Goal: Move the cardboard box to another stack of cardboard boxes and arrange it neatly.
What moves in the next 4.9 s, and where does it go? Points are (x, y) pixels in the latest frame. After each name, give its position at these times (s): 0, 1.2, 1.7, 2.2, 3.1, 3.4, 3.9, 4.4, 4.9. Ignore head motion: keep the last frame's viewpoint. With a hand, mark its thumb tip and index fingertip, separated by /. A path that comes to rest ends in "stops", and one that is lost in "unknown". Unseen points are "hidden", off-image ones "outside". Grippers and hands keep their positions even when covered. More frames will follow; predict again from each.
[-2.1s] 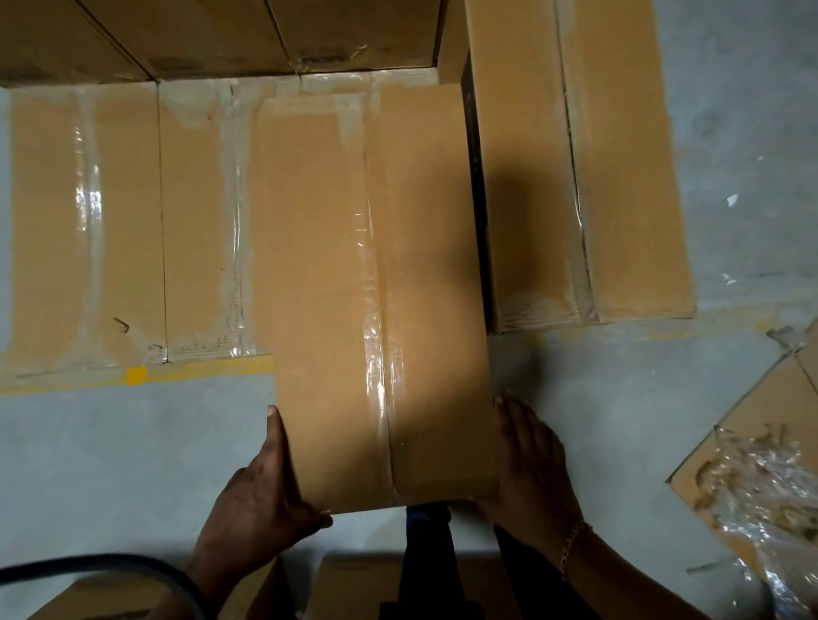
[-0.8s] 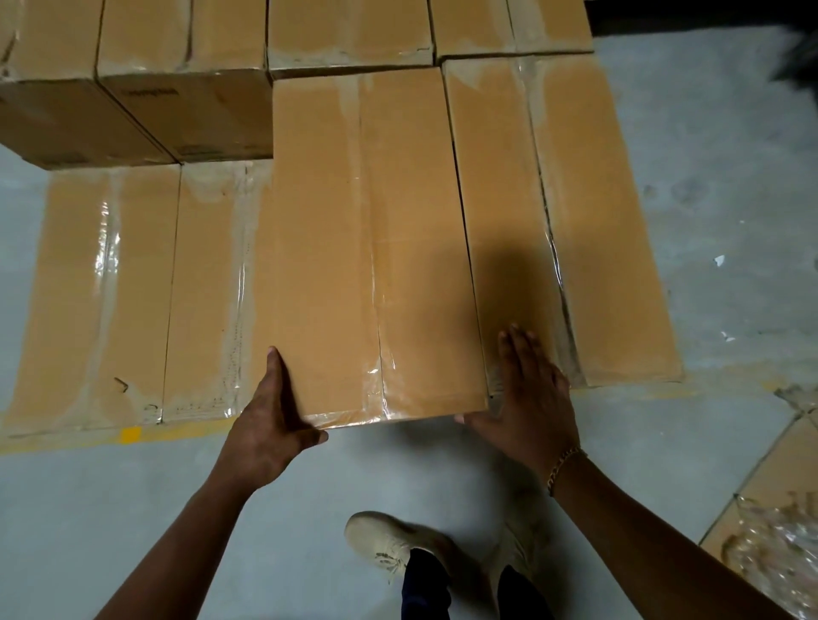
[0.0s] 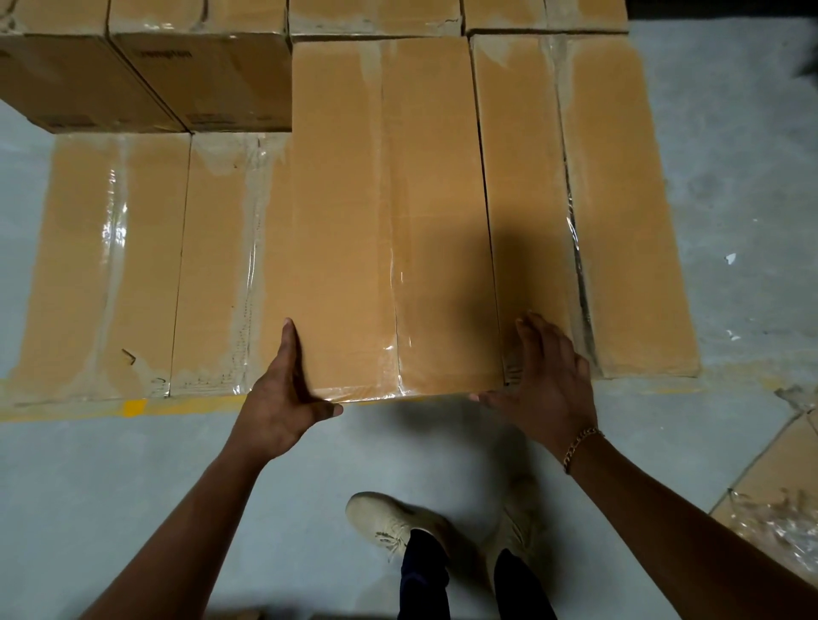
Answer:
cardboard box with clear tape: (392, 224) (456, 221) stops
cardboard box with yellowish tape: hidden outside outside outside outside outside (84, 472) (194, 339) (255, 337)
left hand: (339, 410)/(286, 318) outside outside outside outside outside outside outside (13, 394)/outside
right hand: (473, 391)/(524, 320) (272, 501)/(266, 430) outside outside outside outside outside (76, 375)/(146, 322) (144, 378)/(251, 344)

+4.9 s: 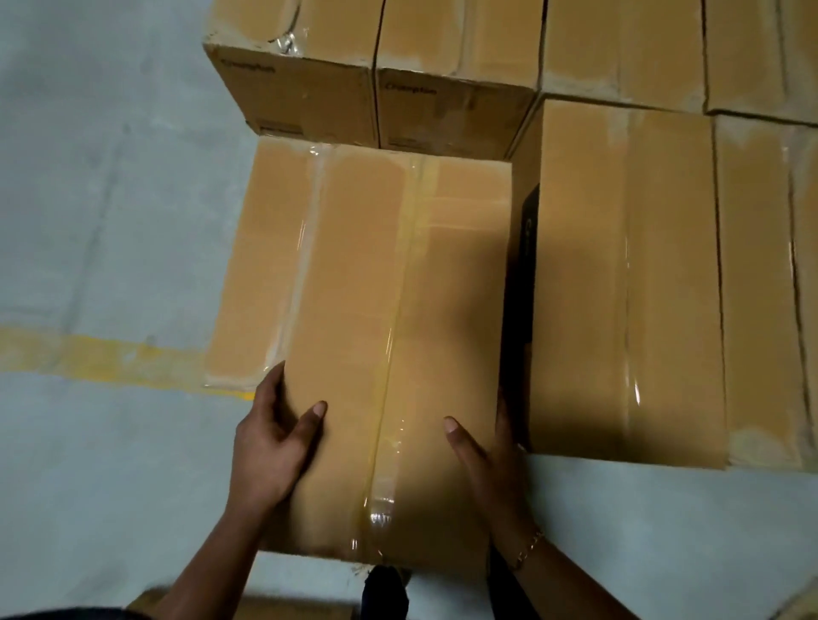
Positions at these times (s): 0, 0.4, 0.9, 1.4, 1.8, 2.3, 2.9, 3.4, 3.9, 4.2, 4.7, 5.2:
cardboard box with yellowish tape: (396, 352) (415, 357) (411, 341) (412, 336) (429, 301) (430, 273) (433, 260) (437, 259) (445, 257) (472, 271) stops
left hand: (320, 408)/(286, 366) (350, 451)/(306, 382) (322, 581)/(285, 438) (322, 557)/(295, 443) (353, 512)/(318, 406) (357, 466)/(327, 368) (358, 440)/(326, 344) (361, 443)/(325, 353) (356, 443)/(322, 354) (292, 467)/(246, 404) outside outside
right hand: (448, 418)/(491, 387) (447, 457)/(484, 432) (417, 584)/(492, 488) (449, 571)/(519, 491) (476, 525)/(547, 441) (482, 479)/(542, 408) (482, 459)/(542, 401) (493, 463)/(544, 400) (488, 458)/(541, 394) (431, 438)/(463, 384) outside/(118, 588) outside

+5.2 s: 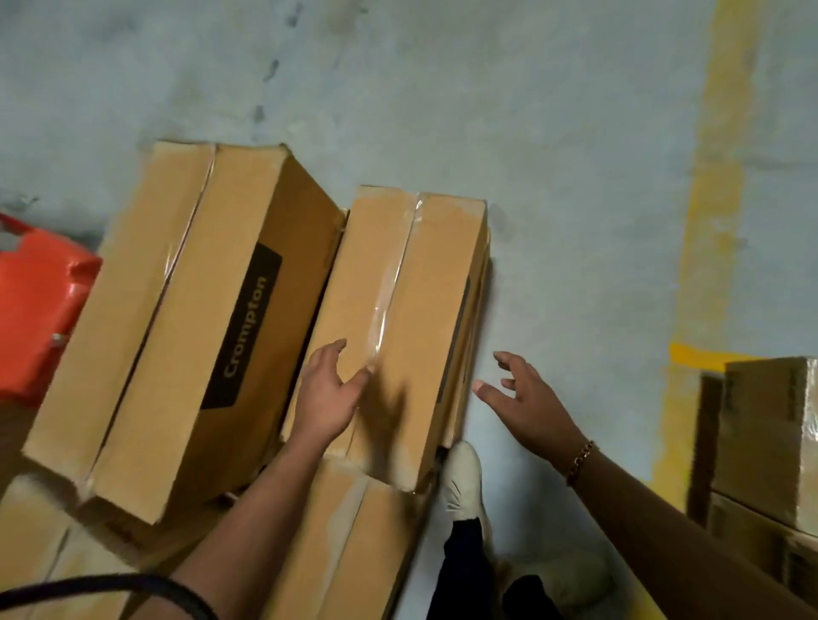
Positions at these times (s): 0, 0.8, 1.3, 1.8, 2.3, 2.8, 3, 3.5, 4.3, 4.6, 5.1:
cardboard box with pale scuffed corner: (390, 326) (390, 326) (450, 337) (683, 292) outside outside outside outside outside outside outside
left hand: (369, 364)/(344, 337) (349, 351)/(310, 335) (383, 337)/(372, 308) (604, 252)/(605, 204) outside outside outside outside (760, 365)/outside (806, 375)/outside outside
right hand: (475, 381)/(493, 351) (409, 371)/(438, 365) (476, 397)/(499, 378) (717, 406)/(777, 386) outside outside outside outside (751, 496)/outside (808, 518)/outside outside

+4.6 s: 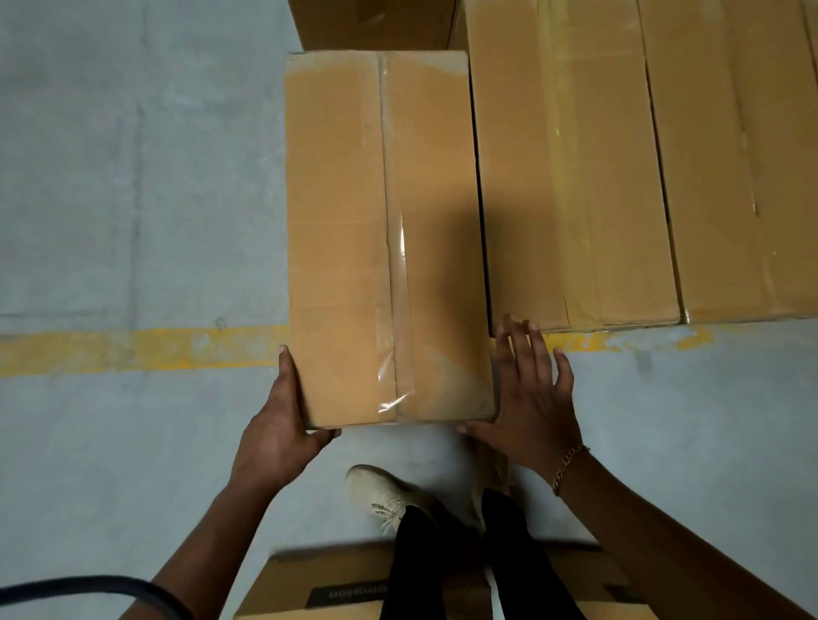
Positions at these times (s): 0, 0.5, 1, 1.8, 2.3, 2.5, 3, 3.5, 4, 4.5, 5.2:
cardboard box with pale scuffed corner: (390, 240) (387, 214) (387, 198) (386, 183) (386, 175) (384, 172) (377, 185) (383, 195) stops
left hand: (337, 428)/(281, 344) (339, 387)/(280, 303) (339, 356)/(280, 278) (340, 346)/(277, 271) (329, 349)/(282, 288) (320, 357)/(288, 303) (390, 331)/(329, 274) (351, 304)/(347, 245) (470, 476)/(480, 411) outside outside
right hand: (456, 432)/(505, 335) (455, 381)/(504, 290) (456, 358)/(498, 292) (467, 344)/(496, 287) (470, 342)/(498, 287) (471, 343)/(496, 288) (472, 335)/(496, 279) (451, 318)/(491, 292) (511, 585)/(555, 582) outside outside

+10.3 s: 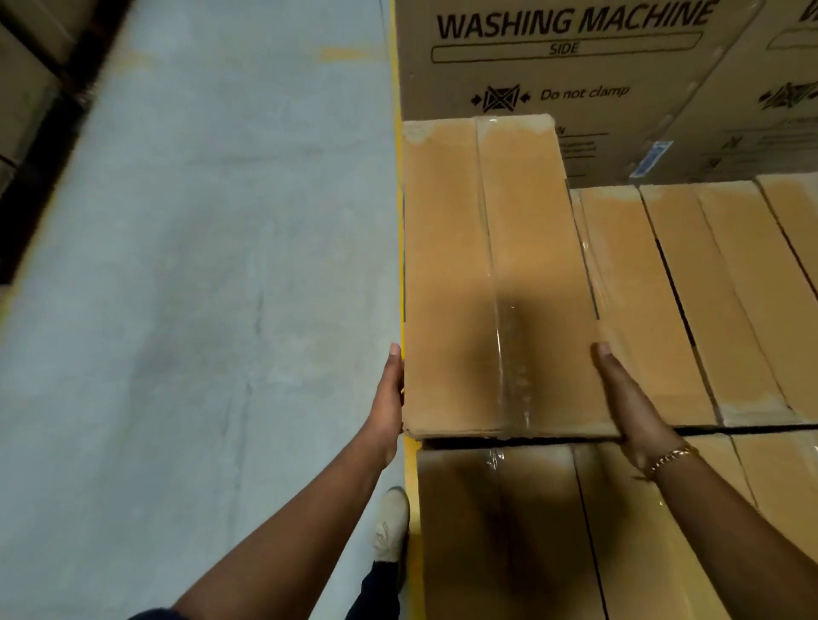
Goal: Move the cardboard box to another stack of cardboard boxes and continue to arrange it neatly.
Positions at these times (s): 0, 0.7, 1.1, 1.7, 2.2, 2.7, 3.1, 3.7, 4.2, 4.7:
cardboard box with clear tape: (496, 275) (487, 275) (487, 274) (492, 287) (496, 286) (495, 285) (498, 292) (508, 382) stops
left hand: (402, 346)/(431, 356) (401, 354)/(435, 366) (402, 354)/(432, 365) (432, 375)/(425, 372) (425, 388)/(421, 391) (426, 387)/(421, 391) (425, 390)/(416, 395) outside/(428, 608) outside unknown
right hand: (601, 337)/(596, 344) (590, 343)/(573, 360) (584, 339)/(574, 357) (580, 370)/(608, 368) (585, 390)/(607, 384) (585, 392)/(608, 387) (613, 399)/(616, 393) outside unknown

